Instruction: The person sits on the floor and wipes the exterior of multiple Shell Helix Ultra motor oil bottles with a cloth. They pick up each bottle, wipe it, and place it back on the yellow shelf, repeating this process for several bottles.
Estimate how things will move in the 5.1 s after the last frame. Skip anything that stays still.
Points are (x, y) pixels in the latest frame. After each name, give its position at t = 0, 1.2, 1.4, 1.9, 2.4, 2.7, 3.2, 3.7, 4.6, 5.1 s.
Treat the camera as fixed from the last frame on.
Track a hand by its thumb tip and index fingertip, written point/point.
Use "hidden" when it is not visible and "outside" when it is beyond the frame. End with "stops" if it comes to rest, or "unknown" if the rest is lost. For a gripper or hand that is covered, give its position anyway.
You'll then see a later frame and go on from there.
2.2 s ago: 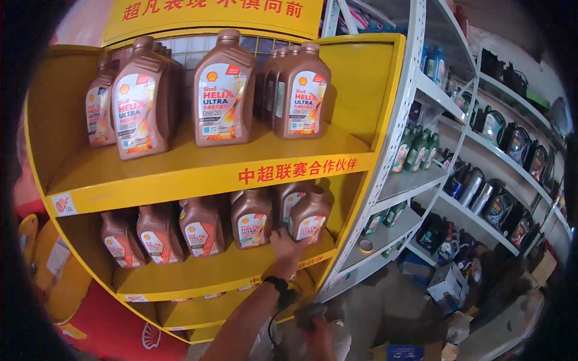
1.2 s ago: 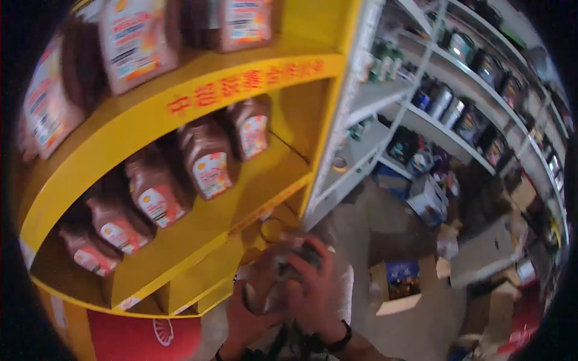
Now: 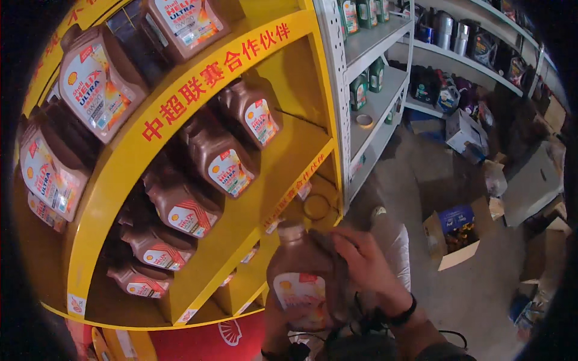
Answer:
brown Shell Helix Ultra oil bottle: (303, 282) (256, 272) (268, 270) (274, 266) (284, 257) (274, 253) (276, 268) (271, 260) (313, 265) (339, 294)
dark gray cloth: (332, 248) (301, 285) (303, 261) (308, 288) (288, 289) (281, 262) (284, 228) (317, 266) (318, 260) (318, 257)
left hand: (306, 308)/(289, 281) (273, 300)/(251, 282) (274, 302)/(261, 280) (259, 287)/(271, 271) (276, 283)/(262, 270) (271, 285)/(264, 273) (270, 276)/(261, 264) (281, 269)/(270, 257) (310, 285)/(300, 266) (331, 279)/(337, 253)
right hand: (333, 240)/(324, 234) (314, 307)/(308, 280) (306, 278)/(301, 247) (331, 304)/(306, 291) (297, 304)/(280, 283) (287, 308)/(270, 284) (280, 287)/(262, 251) (308, 279)/(304, 245) (316, 326)/(297, 322) (322, 308)/(312, 305)

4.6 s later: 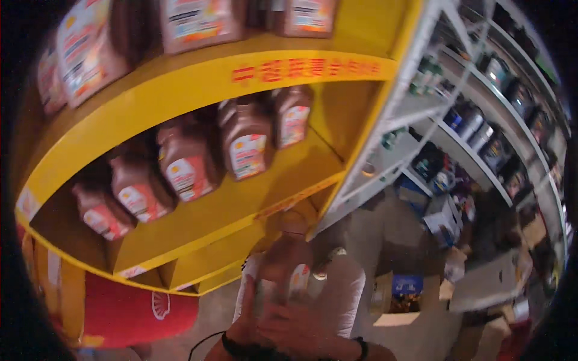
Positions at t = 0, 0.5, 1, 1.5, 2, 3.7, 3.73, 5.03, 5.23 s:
brown Shell Helix Ultra oil bottle: (284, 273) (298, 309) (287, 314) (288, 306) (292, 287) (287, 288) (282, 286) (287, 284) (290, 278)
dark gray cloth: (310, 269) (313, 266) (309, 276) (310, 263) (333, 328) (314, 254) (318, 262) (315, 298) (314, 305)
left hand: (277, 291)/(270, 270) (304, 291)/(311, 271) (303, 316)/(283, 268) (296, 292)/(284, 264) (280, 264)/(285, 262) (296, 300)/(280, 269) (292, 297)/(277, 269) (268, 270)/(287, 268) (271, 269)/(287, 268)
right hand: (275, 332)/(259, 322) (300, 314)/(288, 309) (310, 311)/(301, 307) (300, 317)/(284, 302) (311, 338)/(315, 310) (299, 296)/(299, 268) (294, 301)/(294, 273) (312, 305)/(313, 284) (289, 329)/(280, 316)

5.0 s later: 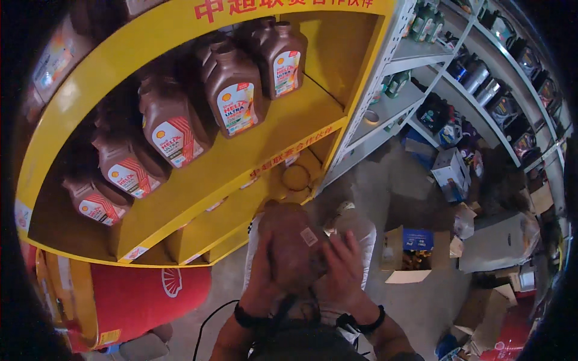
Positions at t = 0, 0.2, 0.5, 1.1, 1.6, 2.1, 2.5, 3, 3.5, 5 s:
brown Shell Helix Ultra oil bottle: (291, 245) (293, 238) (292, 234) (149, 185) stops
brown Shell Helix Ultra oil bottle: (284, 62) (284, 62) (284, 62) (284, 62) (284, 62) (284, 62) (297, 62) (320, 100) (295, 219) (269, 262)
dark gray cloth: (322, 260) (321, 268) (320, 277) (317, 266) (313, 253) (337, 253) (334, 238) (360, 241) (339, 217) (326, 230)
left hand: (270, 231)/(291, 227) (272, 230)/(291, 227) (266, 227)/(281, 222) (167, 191)/(135, 200) (240, 197)/(215, 185) (287, 92)/(265, 84) (296, 91)/(275, 78) (307, 133)/(293, 113) (280, 254)/(264, 217) (249, 264)/(257, 246)
right hand: (319, 267)/(319, 245) (298, 294)/(287, 281) (320, 278)/(318, 265) (331, 266)/(324, 250) (327, 257)/(312, 243) (351, 251)/(345, 233) (346, 249)/(346, 230) (358, 244)/(355, 229) (336, 230)/(349, 212) (305, 229)/(291, 218)

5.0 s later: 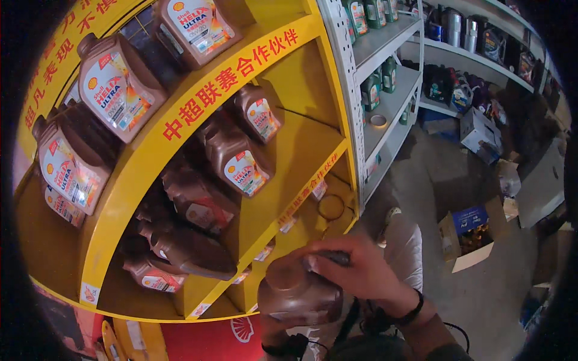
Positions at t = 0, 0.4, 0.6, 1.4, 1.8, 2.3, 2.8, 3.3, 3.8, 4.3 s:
brown Shell Helix Ultra oil bottle: (300, 293) (292, 273) (279, 265) (274, 262) (296, 267) (300, 256) (294, 256) (309, 265) (319, 258) (312, 267)
dark gray cloth: (331, 257) (320, 249) (322, 266) (317, 272) (313, 283) (308, 298) (304, 306) (381, 273) (315, 292) (337, 288)
left hand: (292, 298)/(299, 281) (276, 299)/(287, 285) (262, 286)/(270, 272) (287, 290)/(276, 273) (300, 288)/(282, 274) (283, 292)/(286, 278) (269, 291)/(279, 274) (276, 283)/(293, 264) (287, 284)/(307, 268) (295, 288)/(300, 269)
right hand: (310, 262)/(299, 256) (324, 249)/(313, 239) (322, 269)/(318, 253) (329, 288)/(323, 258) (293, 263)/(277, 236) (323, 314)/(311, 299) (320, 329)/(302, 320) (364, 285)/(371, 275) (328, 318)/(323, 310) (336, 304)/(343, 297)

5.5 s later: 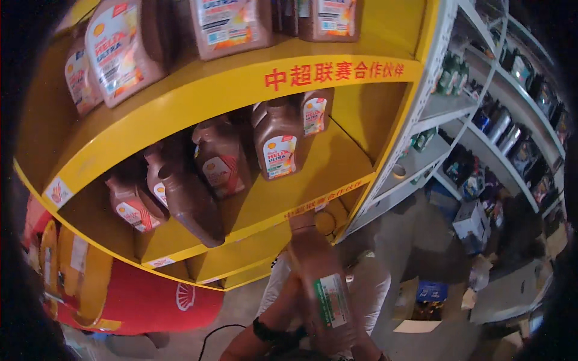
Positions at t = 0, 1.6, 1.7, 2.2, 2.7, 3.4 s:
brown Shell Helix Ultra oil bottle: (321, 284) (320, 276) (301, 274) (307, 275) (316, 277) (313, 272)
dark gray cloth: hidden (351, 274) (342, 286) (353, 293) (341, 314) (362, 313)
left hand: (306, 269)/(312, 259) (313, 278)/(292, 255) (303, 279)/(278, 259) (278, 267)/(292, 255) (282, 258)/(319, 252) (281, 257)/(313, 252)
right hand: (336, 307)/(332, 302) (366, 283)/(362, 255) (345, 292)/(348, 262) (349, 290)/(342, 274) (335, 310)/(344, 306) (357, 308)/(361, 306)

